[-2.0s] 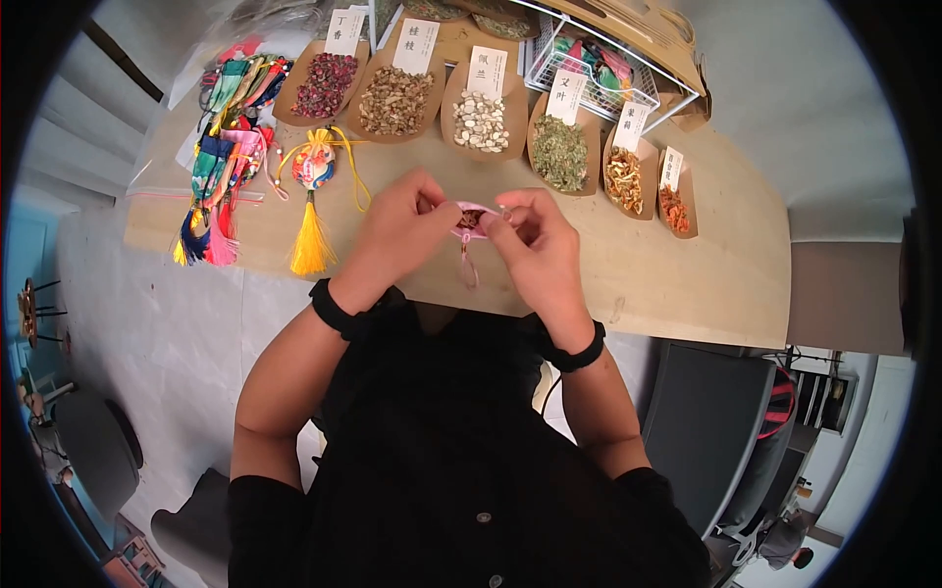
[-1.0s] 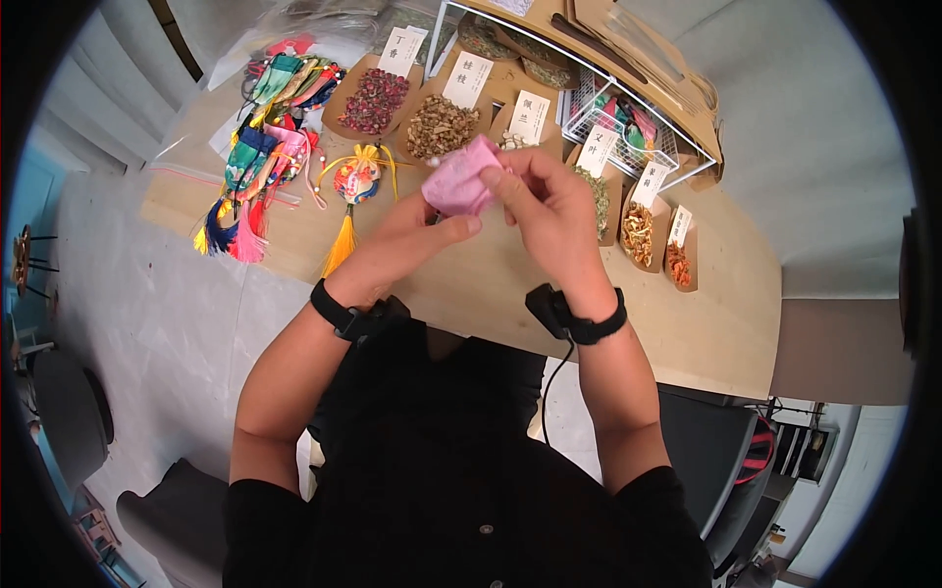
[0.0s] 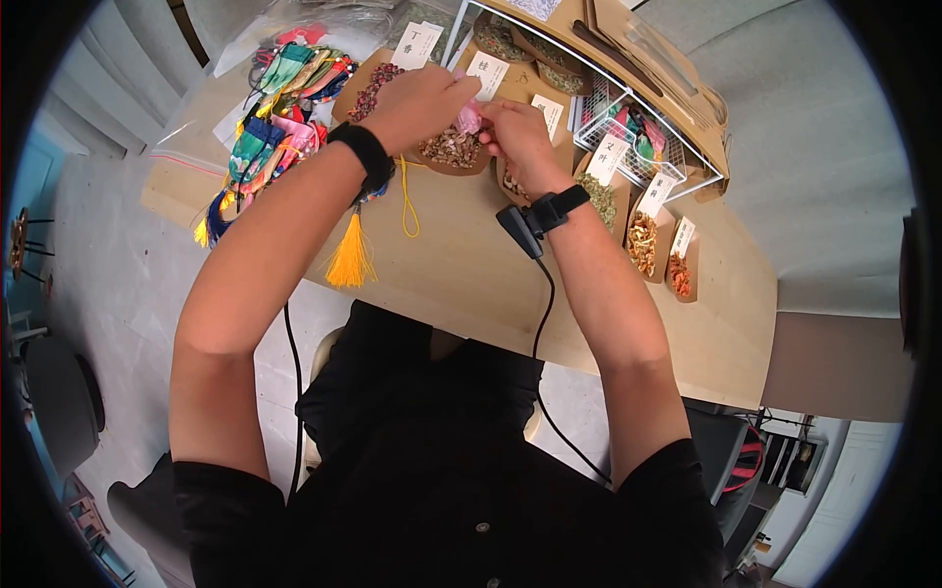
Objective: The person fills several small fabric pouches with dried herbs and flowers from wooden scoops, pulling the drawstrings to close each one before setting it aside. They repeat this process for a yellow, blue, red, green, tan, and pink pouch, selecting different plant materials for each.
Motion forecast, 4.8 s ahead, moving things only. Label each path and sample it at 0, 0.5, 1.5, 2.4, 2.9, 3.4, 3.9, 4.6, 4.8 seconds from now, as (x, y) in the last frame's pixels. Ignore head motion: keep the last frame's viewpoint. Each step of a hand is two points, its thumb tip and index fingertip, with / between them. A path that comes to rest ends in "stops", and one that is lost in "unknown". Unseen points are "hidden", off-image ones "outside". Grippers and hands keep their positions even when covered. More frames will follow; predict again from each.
pink fabric pouch: (468, 115) (476, 112) (466, 119) (464, 121) (461, 117) (428, 122) (314, 166) (249, 144) (245, 135)
left hand: (475, 93)/(450, 99) (489, 73)/(456, 87) (456, 86)/(447, 87) (478, 83)/(451, 88) (461, 83)/(433, 96) (408, 131)/(395, 143) (282, 161)/(300, 189) (234, 155)/(216, 159) (252, 131)/(225, 121)
right hand: (481, 108)/(474, 117) (490, 104)/(483, 113) (480, 112)/(472, 119) (476, 108)/(475, 116) (476, 113)/(472, 123) (462, 111)/(458, 124) (341, 130)/(338, 135) (420, 191)/(412, 194) (413, 201)/(410, 196)

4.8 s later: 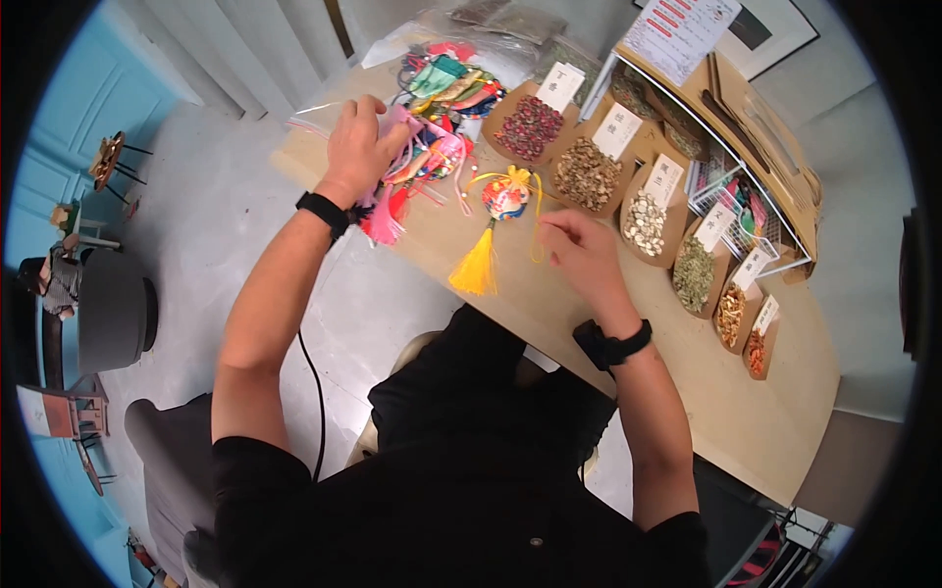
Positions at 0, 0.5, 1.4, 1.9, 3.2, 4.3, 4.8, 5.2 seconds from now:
yellow patterned pouch with tassel: (506, 194) (506, 195) (596, 293) (599, 313) (598, 321) (593, 324) (596, 308) (598, 314)
left hand: (406, 128)/(379, 111) (426, 139)/(408, 124) (586, 296)/(575, 296) (591, 332)/(585, 322) (582, 327)/(570, 323) (582, 320)/(562, 316) (588, 298)/(561, 295) (592, 299)/(563, 298)
right hand: (546, 229)/(543, 224) (514, 192)/(539, 189) (597, 309)/(613, 300) (640, 340)/(648, 332) (624, 339)/(627, 343) (616, 338)/(625, 329) (616, 358)/(633, 336) (590, 361)/(598, 330)

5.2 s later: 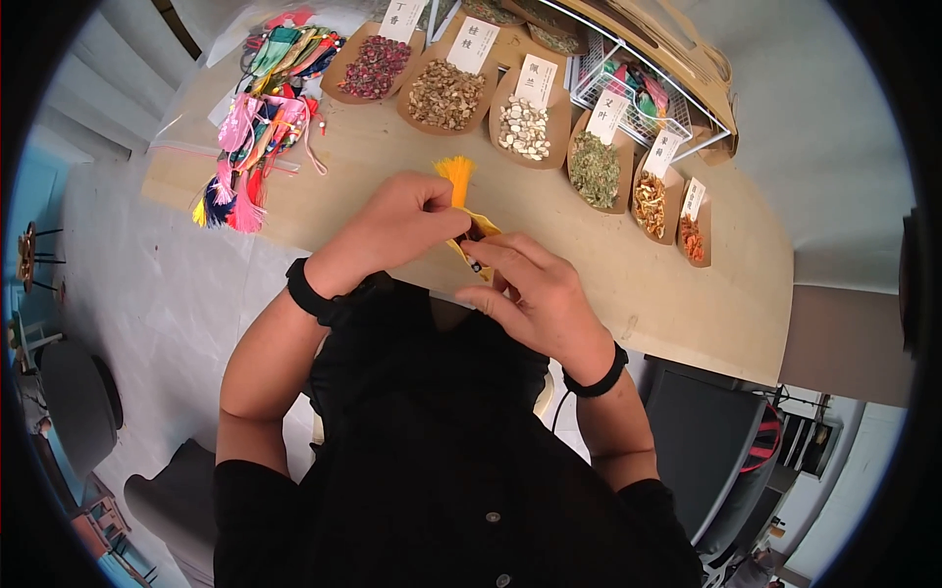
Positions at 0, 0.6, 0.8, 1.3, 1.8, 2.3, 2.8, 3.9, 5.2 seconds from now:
yellow patterned pouch with tassel: (477, 235) (480, 218) (476, 201) (380, 158) (345, 68) (358, 58) (372, 51) (374, 42) (364, 34)
left hand: (461, 220)/(425, 228) (463, 214)/(434, 230) (456, 210)/(448, 201) (398, 176)/(408, 155) (329, 74)/(331, 113) (332, 47)/(330, 71) (350, 25)/(353, 25) (367, 5)/(347, 19) (347, 7)/(334, 28)
right hand: (475, 289)/(472, 252) (473, 251)/(472, 226) (470, 232)/(474, 213) (386, 146)/(392, 129) (357, 47)/(365, 45) (368, 39)/(368, 46) (389, 39)/(387, 50) (387, 29)/(391, 45) (384, 25)/(384, 36)

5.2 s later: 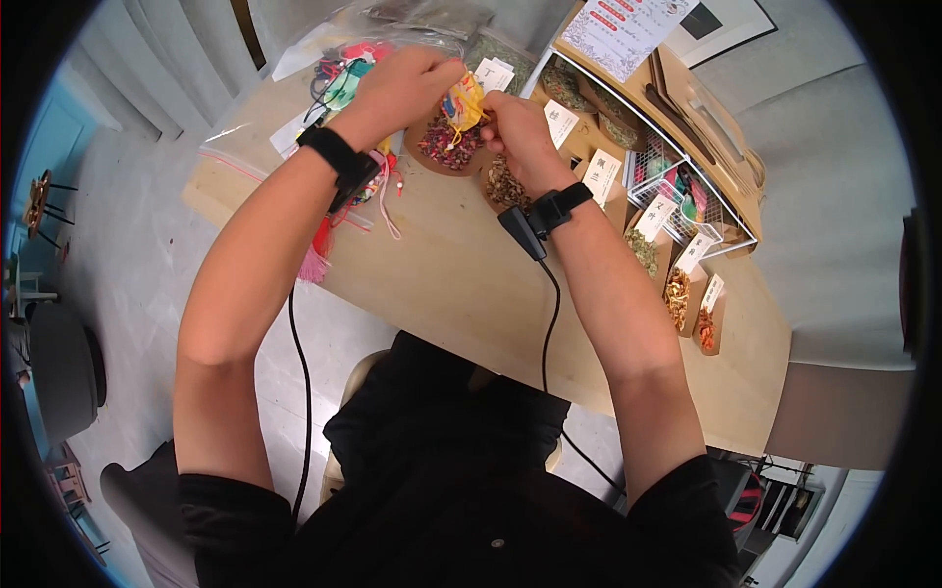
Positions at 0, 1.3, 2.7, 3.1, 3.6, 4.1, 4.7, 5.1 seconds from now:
yellow patterned pouch with tassel: (464, 103) (502, 370) (553, 335) (553, 335) (562, 333) (308, 161) (300, 150) (313, 153)
left hand: (460, 74)/(436, 89) (525, 373)/(517, 348) (506, 316)/(511, 309) (497, 308)/(501, 301) (569, 348)/(559, 312) (316, 170)/(296, 137) (298, 119)/(273, 116) (316, 128)/(309, 139)
right hand: (485, 99)/(482, 110) (544, 418)/(549, 420) (621, 379)/(620, 374) (623, 377)/(622, 373) (619, 373)/(616, 371) (621, 360)/(615, 360) stops

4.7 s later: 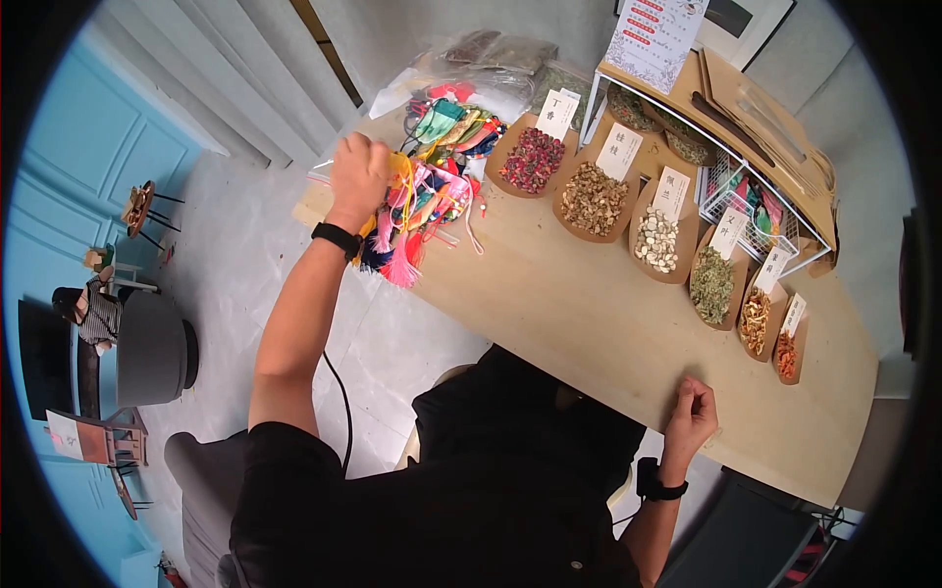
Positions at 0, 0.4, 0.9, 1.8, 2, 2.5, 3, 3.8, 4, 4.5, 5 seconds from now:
left hand: (391, 151)/(370, 148) (408, 158)/(405, 168) (410, 183)/(413, 169) (621, 307)/(637, 276) (529, 240)/(537, 212) (535, 231)/(543, 194) (572, 240)/(582, 216) (602, 308)/(610, 288) (590, 314)/(596, 293) (582, 340)/(593, 326) (573, 348)/(576, 340)
right hand: (688, 383)/(684, 383) (688, 384)/(685, 384) (688, 385)/(688, 384) (787, 444)/(789, 427) (789, 409)/(799, 399) (776, 371)/(784, 360) (778, 363)/(781, 356) (762, 371)/(771, 356) (762, 361)/(766, 352) (741, 361)/(748, 350) (722, 335)/(724, 329)

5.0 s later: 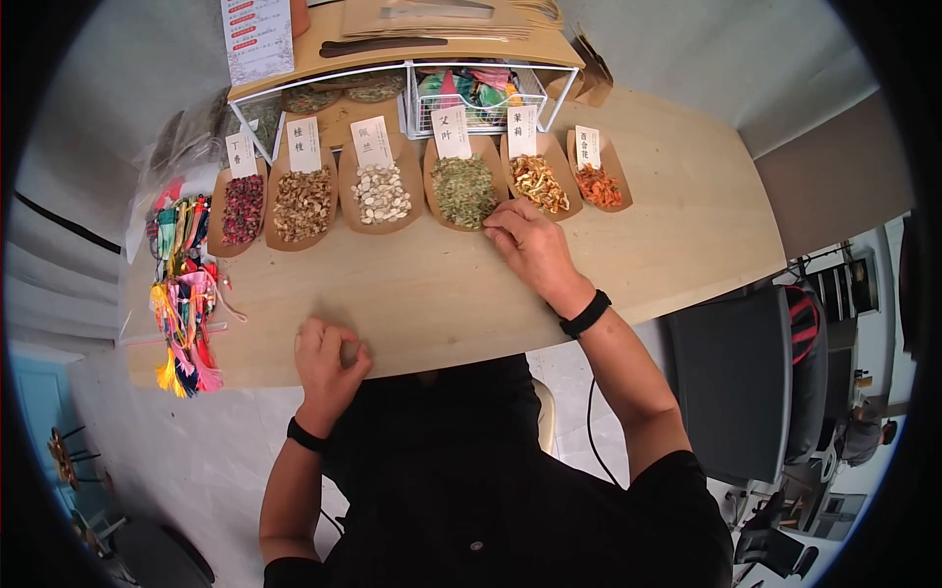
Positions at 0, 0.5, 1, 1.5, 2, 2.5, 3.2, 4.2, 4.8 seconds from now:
left hand: (356, 347)/(348, 341) (356, 353)/(348, 346) (356, 355)/(347, 348) (355, 355)/(345, 349) (354, 356)/(345, 348) (354, 354)/(344, 349) (359, 159)/(341, 139) (366, 124)/(356, 104) (155, 295)/(146, 296)
right hand: (493, 232)/(492, 225) (487, 226)/(487, 222) (483, 221)/(483, 214) (445, 147)/(450, 131) (444, 138)/(465, 134) (461, 159)/(475, 150) (510, 276)/(510, 275) stops

